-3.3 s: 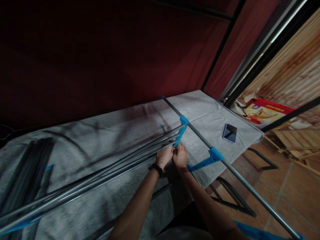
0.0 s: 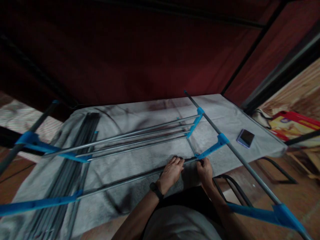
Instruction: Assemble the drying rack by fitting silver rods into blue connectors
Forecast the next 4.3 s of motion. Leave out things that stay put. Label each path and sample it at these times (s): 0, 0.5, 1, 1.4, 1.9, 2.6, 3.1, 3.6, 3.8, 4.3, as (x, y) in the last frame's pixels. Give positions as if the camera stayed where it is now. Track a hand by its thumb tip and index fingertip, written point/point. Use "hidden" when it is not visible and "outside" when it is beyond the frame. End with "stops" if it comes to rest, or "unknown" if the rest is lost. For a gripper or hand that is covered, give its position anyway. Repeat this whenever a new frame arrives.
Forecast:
left hand: (183, 169)/(185, 163) (69, 209)/(55, 214) (85, 193)/(79, 194) (90, 190)/(84, 192) (89, 191)/(84, 191) (90, 195)/(79, 192) (51, 150)/(36, 134) (48, 147)/(49, 137) (55, 144)/(48, 135) (49, 141)/(51, 139)
right hand: (199, 162)/(198, 160) (199, 158)/(199, 160) (204, 158)/(203, 161) (205, 156)/(203, 160) (205, 158)/(204, 161) (201, 163)/(200, 160) (162, 141)/(155, 134) (153, 129)/(150, 125) (152, 127)/(149, 123) (152, 127)/(149, 124)

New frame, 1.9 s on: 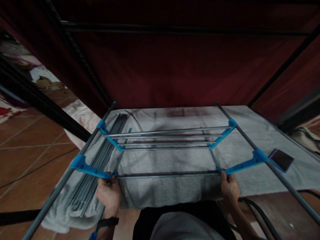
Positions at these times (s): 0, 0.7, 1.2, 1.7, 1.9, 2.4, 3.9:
left hand: (114, 177)/(111, 176) (117, 179)/(110, 174) (101, 137)/(95, 124) (99, 135)/(99, 128) (102, 133)/(99, 127) (100, 131)/(100, 130) (104, 132)/(103, 129)
right hand: (223, 172)/(222, 176) (218, 177)/(218, 173) (181, 146)/(174, 137) (173, 133)/(170, 129) stops

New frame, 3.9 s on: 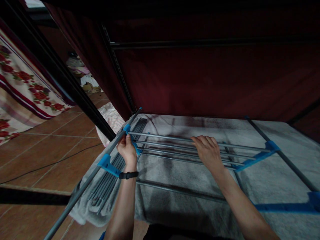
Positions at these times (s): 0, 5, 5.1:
left hand: (128, 135)/(128, 131) (141, 152)/(139, 149) (141, 154)/(139, 150)
right hand: (194, 144)/(191, 140) (236, 172)/(238, 166) (236, 173)/(238, 166)

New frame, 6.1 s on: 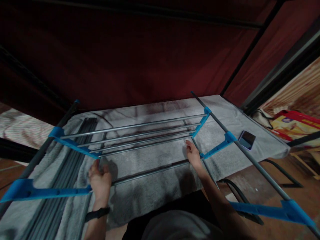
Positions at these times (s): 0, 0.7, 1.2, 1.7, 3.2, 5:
right hand: (188, 147)/(186, 142) (175, 159)/(177, 163) (169, 162)/(173, 168) (169, 162)/(173, 167) stops

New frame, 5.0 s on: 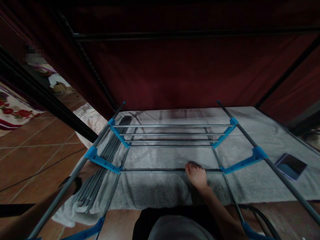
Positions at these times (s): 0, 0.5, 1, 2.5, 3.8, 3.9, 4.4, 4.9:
silver metal rod: hidden hidden (109, 76) (163, 172) (168, 166) stops
right hand: (187, 165)/(188, 170) (187, 165)/(188, 169) (187, 165)/(188, 169) (196, 159)/(195, 158) (203, 156)/(203, 157) (203, 156)/(204, 157) (205, 158)/(205, 159) (204, 159)/(204, 159)

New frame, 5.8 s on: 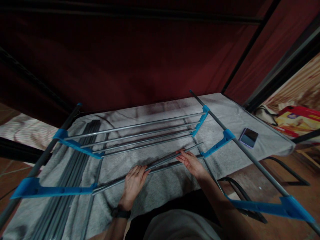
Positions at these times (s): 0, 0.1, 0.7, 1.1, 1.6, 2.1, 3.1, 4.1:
left hand: (149, 172)/(148, 168) (148, 171)/(147, 168) (146, 170)/(144, 168) (146, 169)/(145, 167) (143, 168)/(143, 166) (144, 168)/(143, 166) (138, 169)/(139, 168) (130, 177)/(130, 174)
right hand: (182, 151)/(183, 154) (182, 151)/(184, 154) (181, 154)/(182, 152) (181, 152)/(184, 155) (182, 153)/(183, 154) (181, 152)/(184, 154) (184, 154)/(184, 153) (192, 151)/(193, 154)

